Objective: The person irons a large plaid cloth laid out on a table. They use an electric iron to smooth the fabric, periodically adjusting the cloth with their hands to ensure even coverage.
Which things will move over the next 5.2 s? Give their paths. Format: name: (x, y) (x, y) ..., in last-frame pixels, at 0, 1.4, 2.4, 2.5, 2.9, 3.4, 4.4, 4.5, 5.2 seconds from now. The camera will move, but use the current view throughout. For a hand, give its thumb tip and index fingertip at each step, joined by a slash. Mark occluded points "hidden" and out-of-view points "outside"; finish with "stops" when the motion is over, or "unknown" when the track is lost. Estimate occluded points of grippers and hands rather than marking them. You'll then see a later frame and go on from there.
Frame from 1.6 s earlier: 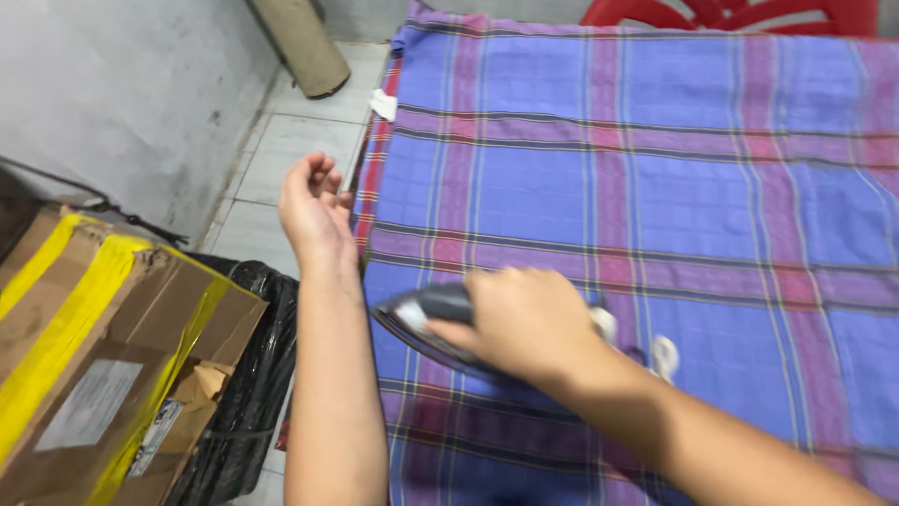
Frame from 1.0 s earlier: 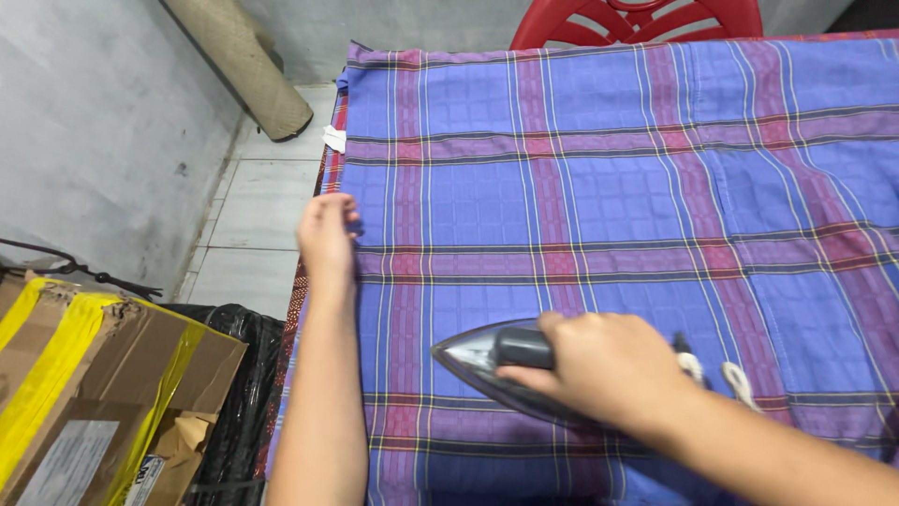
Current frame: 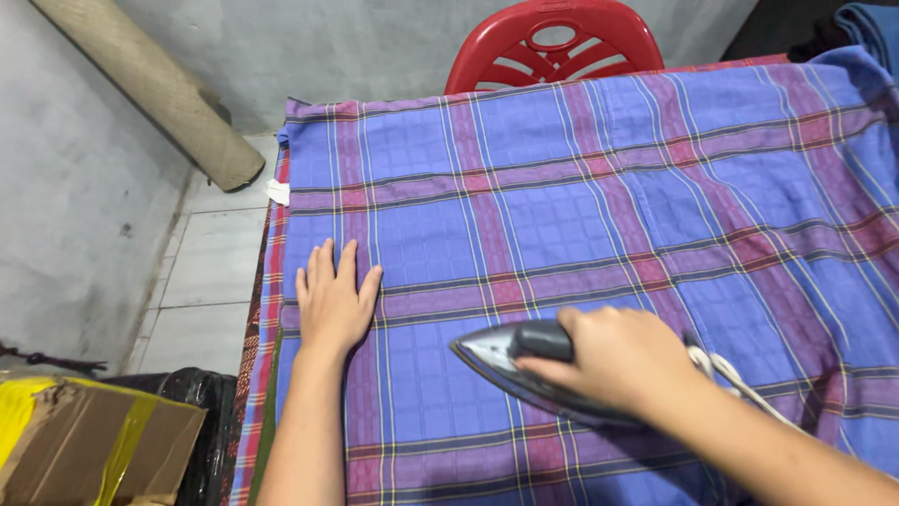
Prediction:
electric iron with dark handle: (559, 368) (469, 293) (554, 305) (544, 268) (553, 252) (613, 315) (644, 294) (642, 272) (661, 294)
right hand: (519, 363)/(571, 342) (430, 281)/(475, 263) (525, 284)/(569, 267) (518, 247)/(562, 236) (519, 226)/(566, 224) (588, 286)/(639, 281) (626, 259)/(679, 259) (625, 238)/(676, 237) (643, 257)/(696, 259)

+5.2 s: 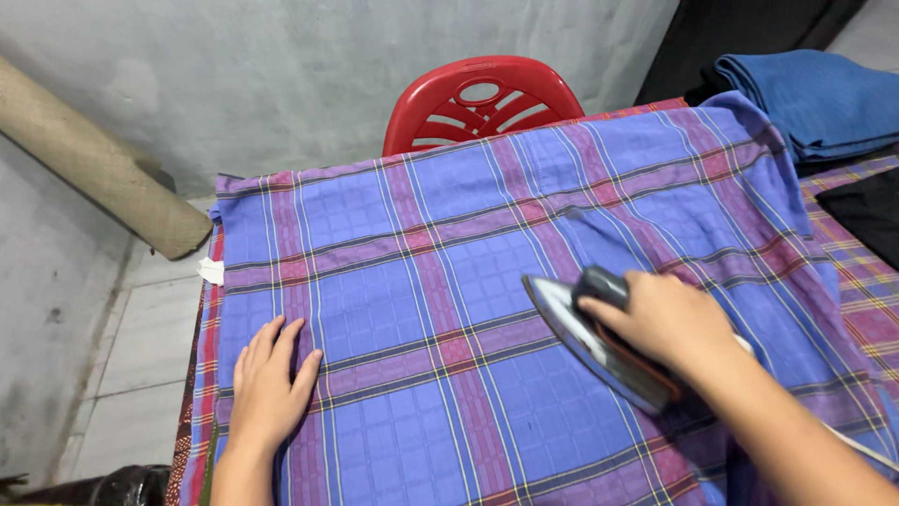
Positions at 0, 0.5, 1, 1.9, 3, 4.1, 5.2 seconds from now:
electric iron with dark handle: (604, 337) (569, 261) (570, 321) (542, 309) (520, 389) (550, 439) (548, 462)
left hand: (316, 354)/(297, 320) (319, 355)/(300, 321) (320, 355)/(300, 321) (319, 355)/(299, 321) (326, 352)/(302, 318) (332, 342)/(311, 312) (326, 339)/(308, 315)
right hand: (582, 304)/(632, 300) (550, 232)/(595, 230) (548, 286)/(595, 283) (517, 279)/(564, 274) (494, 372)/(535, 353) (528, 429)/(568, 405) (514, 466)/(550, 424)

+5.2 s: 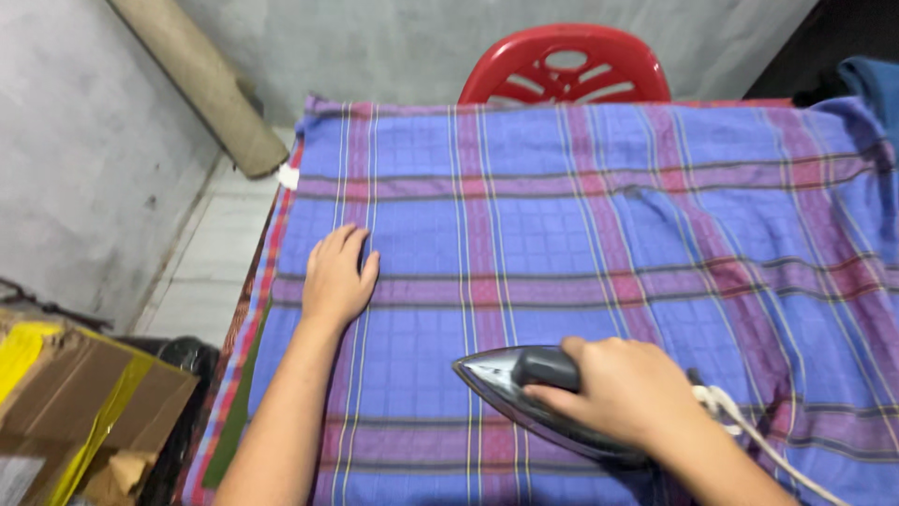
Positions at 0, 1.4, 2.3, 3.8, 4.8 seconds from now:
electric iron with dark handle: (562, 399) (518, 383) (520, 350) (552, 260) (588, 266)
left hand: (375, 255)/(363, 230) (373, 264)/(362, 237) (369, 274)/(359, 244) stops
right hand: (529, 393)/(571, 368) (491, 381)/(539, 354) (491, 342)/(538, 329) (520, 232)/(568, 236) (563, 232)/(612, 241)

